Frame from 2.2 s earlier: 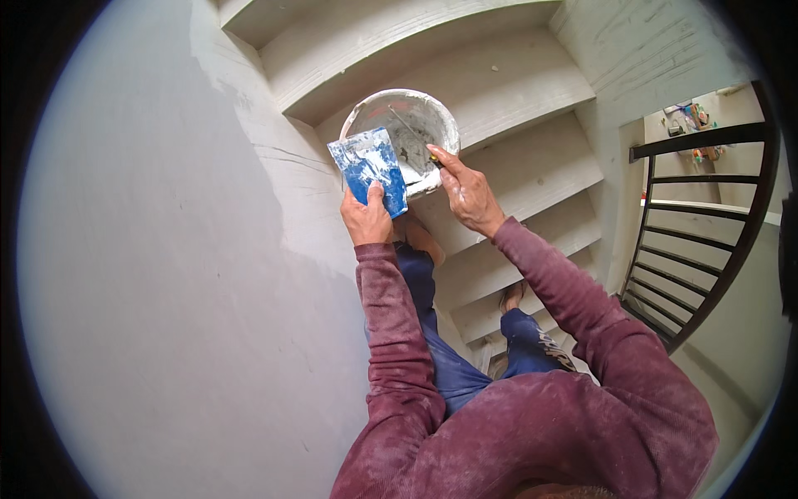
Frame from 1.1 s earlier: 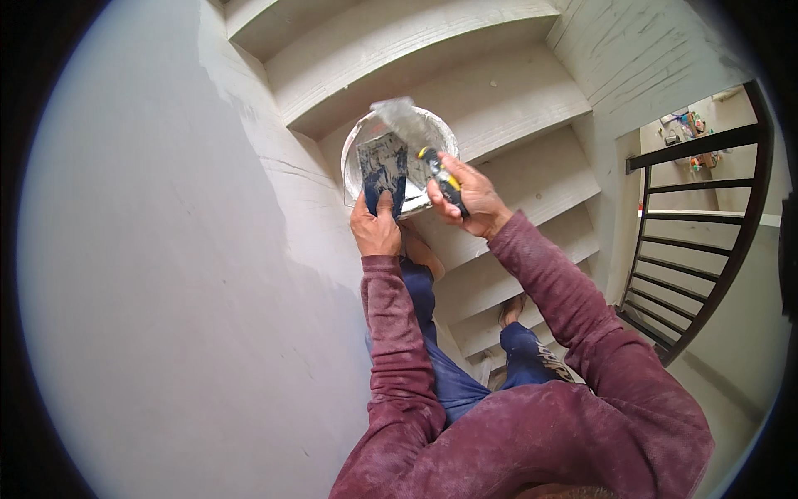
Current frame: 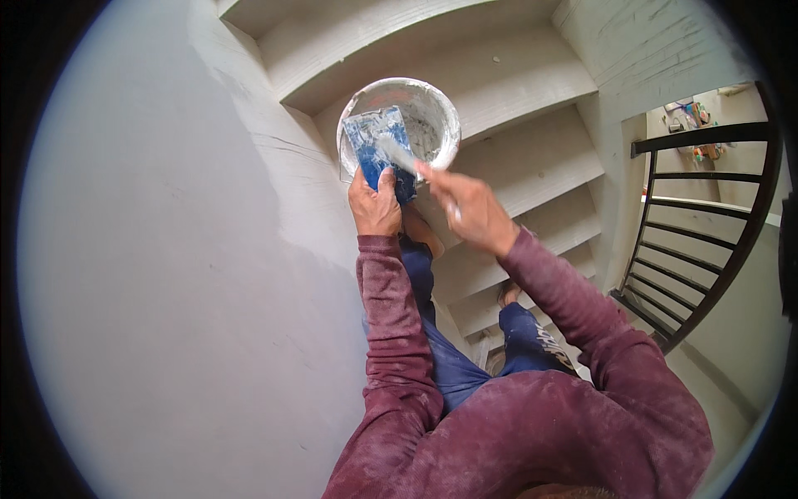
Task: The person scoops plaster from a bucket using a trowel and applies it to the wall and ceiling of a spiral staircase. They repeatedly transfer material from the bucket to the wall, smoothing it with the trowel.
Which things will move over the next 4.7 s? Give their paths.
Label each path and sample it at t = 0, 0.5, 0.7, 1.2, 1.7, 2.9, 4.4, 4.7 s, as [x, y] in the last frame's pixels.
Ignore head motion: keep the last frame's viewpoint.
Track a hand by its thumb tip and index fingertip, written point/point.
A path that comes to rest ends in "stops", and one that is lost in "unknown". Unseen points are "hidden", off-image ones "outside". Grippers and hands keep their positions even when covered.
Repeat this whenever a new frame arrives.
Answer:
blue plastic scraper: [379, 151] [377, 152] [370, 152] [372, 155] [367, 154] [360, 149] [384, 143] [384, 155]
metal putty knife with black and yellow handle: [414, 166] [404, 146] [397, 157] [396, 143] [393, 165] [405, 182] [428, 109] [409, 118]
left hand: [386, 169]/[381, 161] [386, 168]/[380, 158] [380, 168]/[378, 162] [380, 168]/[376, 161] [377, 170]/[373, 162] [369, 170]/[366, 159] [384, 170]/[376, 154] [382, 176]/[370, 160]
right hand: [439, 188]/[421, 165] [420, 183]/[406, 158] [418, 180]/[402, 156] [411, 181]/[392, 153] [417, 182]/[398, 157] [429, 201]/[410, 177] [436, 129]/[425, 109] [434, 140]/[418, 122]

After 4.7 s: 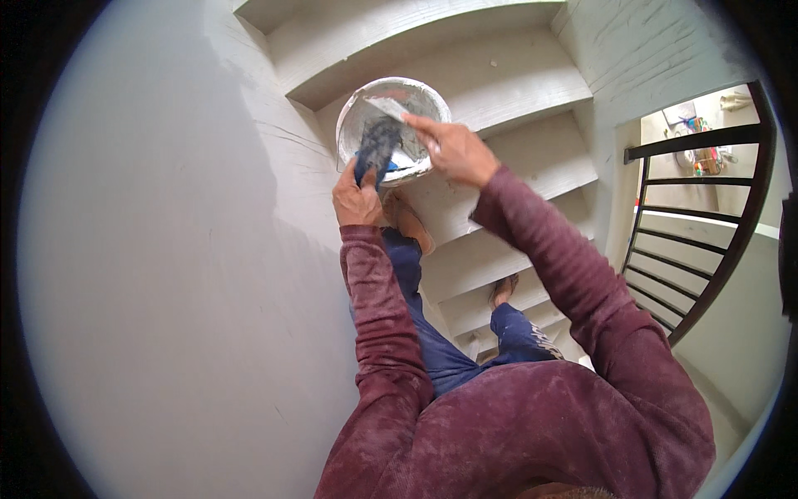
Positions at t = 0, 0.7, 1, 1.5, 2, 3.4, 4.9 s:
blue plastic scraper: [377, 150] [369, 143] [348, 149] [361, 159] [379, 162] [348, 129] [466, 82]
metal putty knife with black and yellow handle: [401, 116] [399, 150] [398, 144] [387, 147] [354, 78] [446, 101] [538, 81]
left hand: [374, 169]/[364, 154] [358, 167]/[383, 138] [308, 171]/[361, 131] [323, 164]/[370, 143] [342, 161]/[392, 150] [377, 156]/[305, 138] [382, 128]/[350, 119]
right hand: [423, 137]/[409, 120] [389, 185]/[395, 112] [425, 164]/[400, 140] [418, 158]/[392, 146] [392, 85]/[361, 77] [451, 113]/[444, 100] [507, 93]/[518, 88]

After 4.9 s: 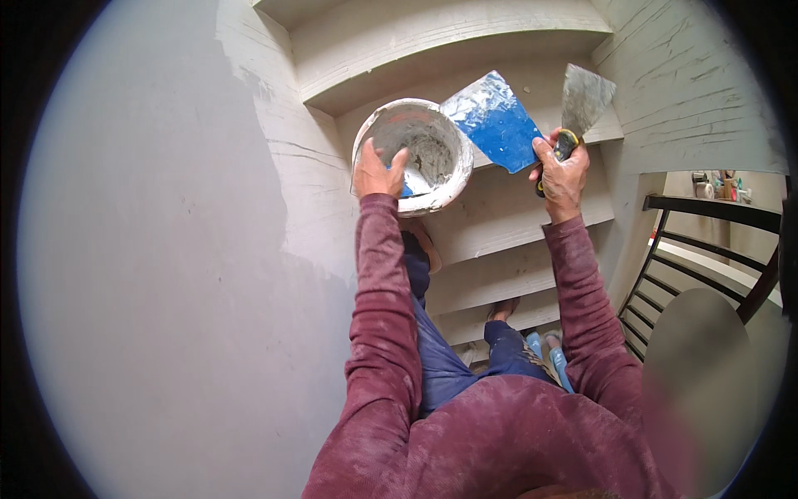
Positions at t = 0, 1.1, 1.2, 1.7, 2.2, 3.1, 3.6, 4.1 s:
blue plastic scraper: [495, 121] [437, 137] stops
blue plastic scraper: [407, 190] [414, 184] [414, 182] [391, 160] [385, 204] [473, 198] [487, 171] [493, 175]
metal putty knife with black and yellow handle: [571, 131] [521, 151] [531, 177] [520, 205] [436, 225] [515, 214] [511, 176] [507, 168]
left hand: [402, 153]/[370, 139] [396, 174]/[395, 164] [397, 176]/[397, 167] [383, 170]/[376, 161] [398, 219]/[383, 199] [480, 213]/[479, 209] [492, 176]/[484, 171] [496, 180]/[489, 179]
right hand: [536, 140]/[548, 134] [505, 167]/[513, 170] [516, 190]/[523, 194] [521, 233]/[520, 211] [451, 246]/[438, 224] [520, 240]/[513, 214] [515, 192]/[510, 181] [513, 183]/[506, 174]

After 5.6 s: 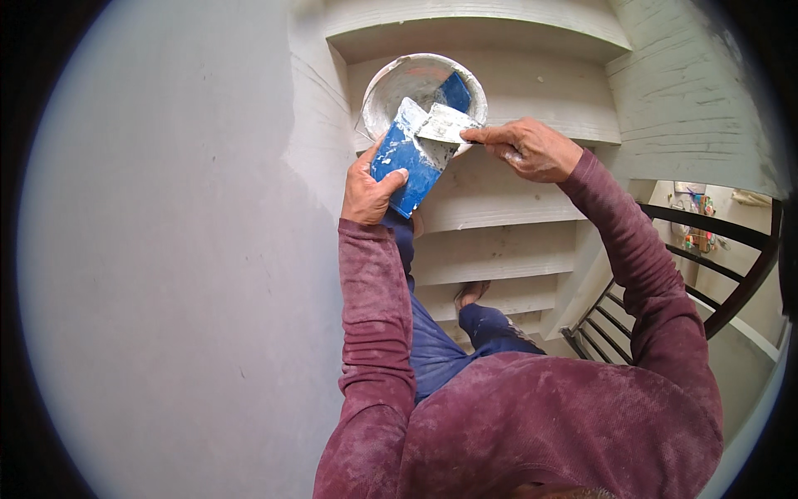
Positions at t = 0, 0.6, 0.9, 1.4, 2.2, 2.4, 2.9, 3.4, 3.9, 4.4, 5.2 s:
blue plastic scraper: [410, 157] [438, 160] [427, 158] [382, 129] [407, 142] [385, 143] [396, 145] [419, 152] [411, 142] [437, 138] [413, 136]
metal putty knife with black and yellow handle: [464, 131] [482, 81] [490, 150] [518, 133] [447, 96] [431, 148] [484, 113] [463, 98] [524, 102] [501, 155] [525, 147]
left hand: [404, 172]/[395, 135] [428, 177]/[416, 135] [420, 172]/[411, 134] [371, 143]/[375, 120] [400, 169]/[425, 137] [379, 168]/[403, 140] [358, 157]/[419, 135] [392, 162]/[444, 153] [391, 165]/[438, 130] [440, 198]/[437, 122] [413, 182]/[402, 125]
right hand: [493, 148]/[465, 135] [510, 102]/[486, 86] [515, 168]/[491, 153] [528, 150]/[506, 120] [472, 133]/[456, 107] [456, 173]/[436, 146] [518, 143]/[487, 112] [497, 118]/[465, 101] [551, 100]/[515, 101] [520, 149]/[494, 166] [529, 158]/[520, 142]

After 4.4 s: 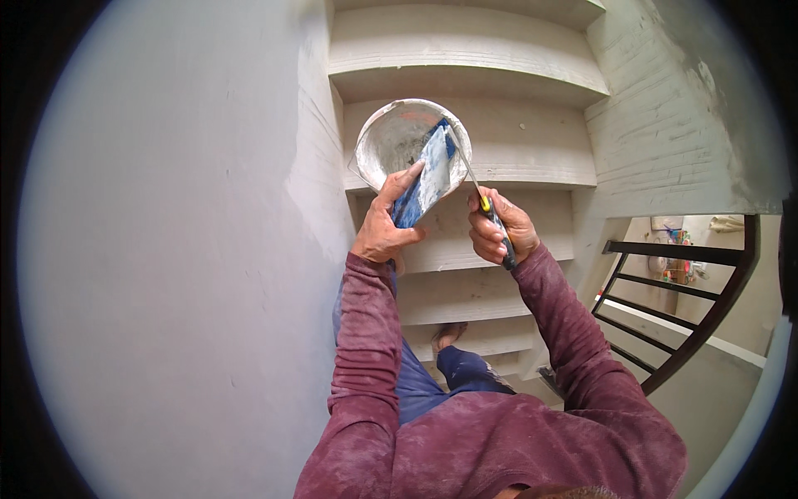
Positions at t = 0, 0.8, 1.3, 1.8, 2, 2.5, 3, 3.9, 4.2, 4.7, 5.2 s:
blue plastic scraper: [423, 178] [401, 177] [406, 200] [373, 201] [364, 184] [399, 187] [416, 193] [422, 178] [446, 176] [434, 216] [567, 218]
metal putty knife with black and yellow handle: [480, 195] [503, 188] [443, 183] [439, 162] [451, 155] [481, 172] [472, 154] [486, 157] [475, 203] [580, 224] [612, 271]
left hand: [423, 234]/[424, 164] [398, 220]/[392, 166] [391, 235]/[383, 179] [380, 230]/[349, 196] [373, 191]/[374, 188] [352, 176]/[409, 173] [377, 179]/[426, 177] [410, 182]/[432, 178] [448, 225]/[454, 189] [447, 253]/[451, 225] [567, 238]/[564, 219]
right hand: [497, 189]/[474, 205] [506, 198]/[499, 184] [463, 198]/[450, 186] [448, 185]/[452, 175] [467, 173]/[457, 157] [506, 195]/[485, 176] [502, 176]/[475, 160] [516, 195]/[494, 159] [494, 236]/[485, 204] [582, 246]/[578, 216] [607, 294]/[614, 273]

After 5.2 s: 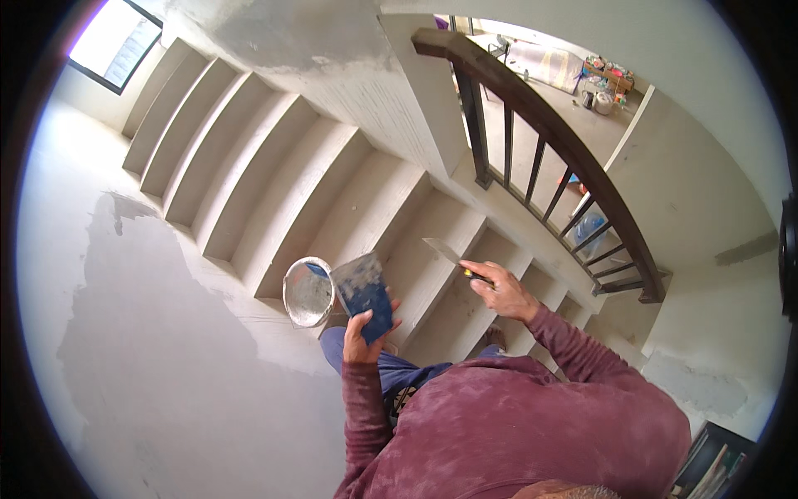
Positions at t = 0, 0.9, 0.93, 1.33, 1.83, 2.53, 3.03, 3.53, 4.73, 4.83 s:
blue plastic scraper: [364, 296] [386, 207] [400, 192] [608, 15] outside [644, 16] [653, 21] [649, 14] [644, 14] [640, 6]
metal putty knife with black and yellow handle: [459, 263] [554, 231] [563, 228] [695, 166] [654, 3] outside [630, 8] [649, 30] [705, 66] [706, 54]
left hand: [369, 312]/[375, 290] [405, 242]/[408, 224] [419, 227]/[423, 210] [605, 43]/[606, 50] [627, 22]/[630, 33] [628, 37]/[624, 40] [637, 41]/[627, 49] [640, 33]/[640, 47] [637, 26]/[636, 43] [636, 25]/[634, 43]
right hand: [477, 283]/[465, 260] [558, 265]/[560, 228] [565, 263]/[570, 226] [682, 216]/[702, 164] [666, 68]/[665, 9] [644, 65]/[640, 11] [631, 49]/[632, 2] [649, 64]/[650, 19] [691, 100]/[701, 60] [694, 108]/[703, 65]

